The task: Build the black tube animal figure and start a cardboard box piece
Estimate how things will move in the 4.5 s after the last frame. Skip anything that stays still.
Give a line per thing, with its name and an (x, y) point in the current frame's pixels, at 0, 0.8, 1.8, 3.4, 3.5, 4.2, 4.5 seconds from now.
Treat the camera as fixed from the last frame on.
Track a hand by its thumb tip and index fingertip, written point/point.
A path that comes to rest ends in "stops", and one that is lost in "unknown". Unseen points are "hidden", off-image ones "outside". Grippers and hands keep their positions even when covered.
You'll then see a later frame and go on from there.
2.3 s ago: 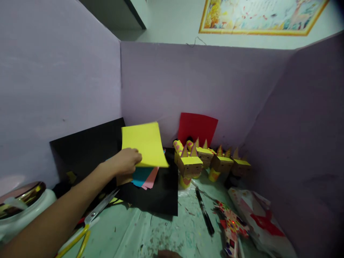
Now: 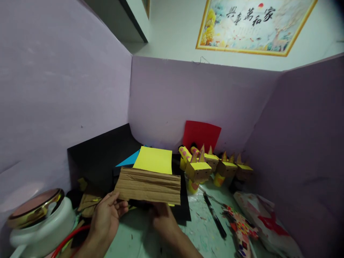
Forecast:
plain corrugated cardboard strip: (149, 186) outside outside outside outside (169, 208) (159, 199)
left hand: (120, 194)/(118, 192) (165, 247)/(161, 245) outside (155, 227)/(154, 236) (136, 213)/(138, 216) (106, 218)/(113, 214) (116, 254)/(126, 246)
right hand: (149, 212)/(144, 203) (211, 253)/(206, 246) outside outside (199, 256)/(195, 251) (172, 204)/(173, 199) (115, 202)/(111, 197)

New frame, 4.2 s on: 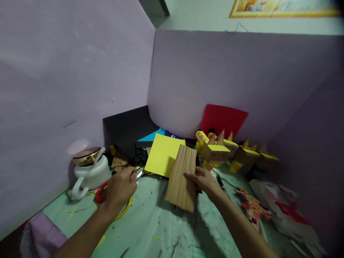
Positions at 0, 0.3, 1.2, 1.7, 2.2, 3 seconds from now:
plain corrugated cardboard strip: (182, 178) (174, 169) stops
blue printed cardboard scrap: (120, 163) (120, 163) (115, 160) (118, 157) (144, 157) (166, 183)
crumpled white tissue: hidden hidden hidden hidden (116, 150) (153, 153)
left hand: (133, 173)/(137, 172) (140, 199)/(146, 196) (149, 200)/(152, 194) unknown
right hand: (186, 173)/(187, 170) (139, 163)/(136, 159) (116, 172)/(117, 161) (122, 162)/(120, 159) (150, 164)/(151, 170) (194, 200)/(190, 185)

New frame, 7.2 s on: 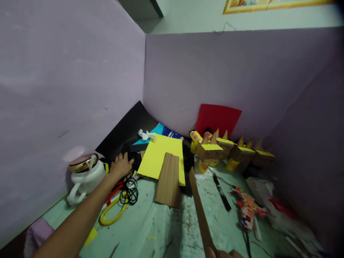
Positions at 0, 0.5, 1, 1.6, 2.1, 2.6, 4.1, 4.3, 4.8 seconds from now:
cardboard strip with white label: hidden (195, 215) (194, 219) (192, 227) (192, 229) (194, 229) (190, 249) (190, 249) (193, 247)
left hand: (132, 160)/(126, 154) (180, 190)/(178, 192) (204, 224)/(200, 220) (193, 208)/(183, 212) (193, 207)/(185, 211) (193, 208)/(195, 225) (183, 192)/(179, 193) (181, 190)/(173, 193) (181, 184)/(177, 189)

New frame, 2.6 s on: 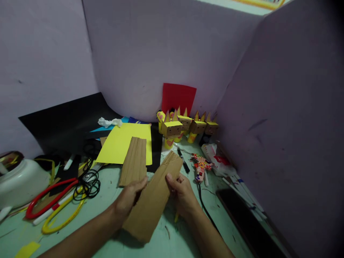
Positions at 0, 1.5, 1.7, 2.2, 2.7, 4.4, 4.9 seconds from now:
cardboard strip with white label: (154, 197) (152, 215) (151, 215) (153, 212) (154, 200) (166, 194) (165, 194)
red and yellow handled scissors: (64, 198) (64, 198) (64, 198) (64, 198) (64, 198) (68, 197) (90, 191)
left hand: (153, 180)/(156, 194) (145, 169)/(142, 171) (142, 168)/(135, 173) (141, 162)/(139, 168) (154, 178)/(148, 182) (52, 210)/(71, 180) unknown
right hand: (167, 175)/(163, 175) (143, 210)/(140, 201) (141, 211)/(141, 203) (146, 201)/(145, 197) (151, 190)/(150, 189) (161, 187)/(163, 184) (160, 187)/(163, 184)

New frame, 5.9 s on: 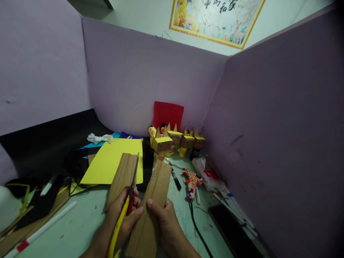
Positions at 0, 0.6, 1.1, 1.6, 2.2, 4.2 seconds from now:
cardboard strip with white label: (151, 208) (150, 212) (149, 210) (150, 208) (186, 186) (195, 186)
red and yellow handled scissors: (127, 203) (126, 202) (125, 200) (125, 199) (135, 215) (136, 220)
left hand: (145, 205)/(138, 196) (142, 201)/(135, 194) (141, 199)/(134, 190) (141, 199)/(134, 190) (142, 210)/(146, 195) (143, 222)/(153, 202)
right hand: (150, 201)/(148, 196) (143, 214)/(140, 200) (142, 213)/(138, 200) (143, 212)/(139, 201) (181, 185)/(185, 178) (182, 187)/(187, 179)

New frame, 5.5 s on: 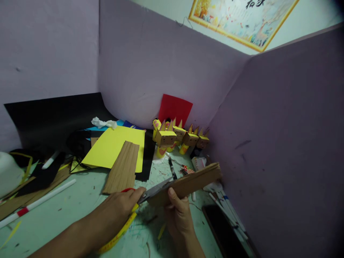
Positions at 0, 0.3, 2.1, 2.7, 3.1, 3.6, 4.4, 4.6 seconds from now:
cardboard strip with white label: (184, 185) (183, 184) (174, 190) (162, 208) (163, 206) (176, 228) (141, 220) (151, 205)
red and yellow handled scissors: (134, 206) (135, 204) (129, 195) (131, 208) (134, 203) (129, 194) (110, 165) (106, 161)
left hand: (132, 204)/(146, 193) (133, 208)/(148, 191) (138, 192)/(139, 190) (142, 211)/(143, 208) (142, 202)/(149, 188) (146, 196)/(143, 188) (128, 172)/(125, 160) (120, 163)/(115, 156)
right hand: (171, 188)/(173, 182) (171, 188)/(172, 183) (167, 188)/(171, 181) (176, 184)/(181, 176) (177, 184)/(182, 177) (160, 187)/(154, 194) (151, 204)/(140, 209) (149, 205)/(148, 199)

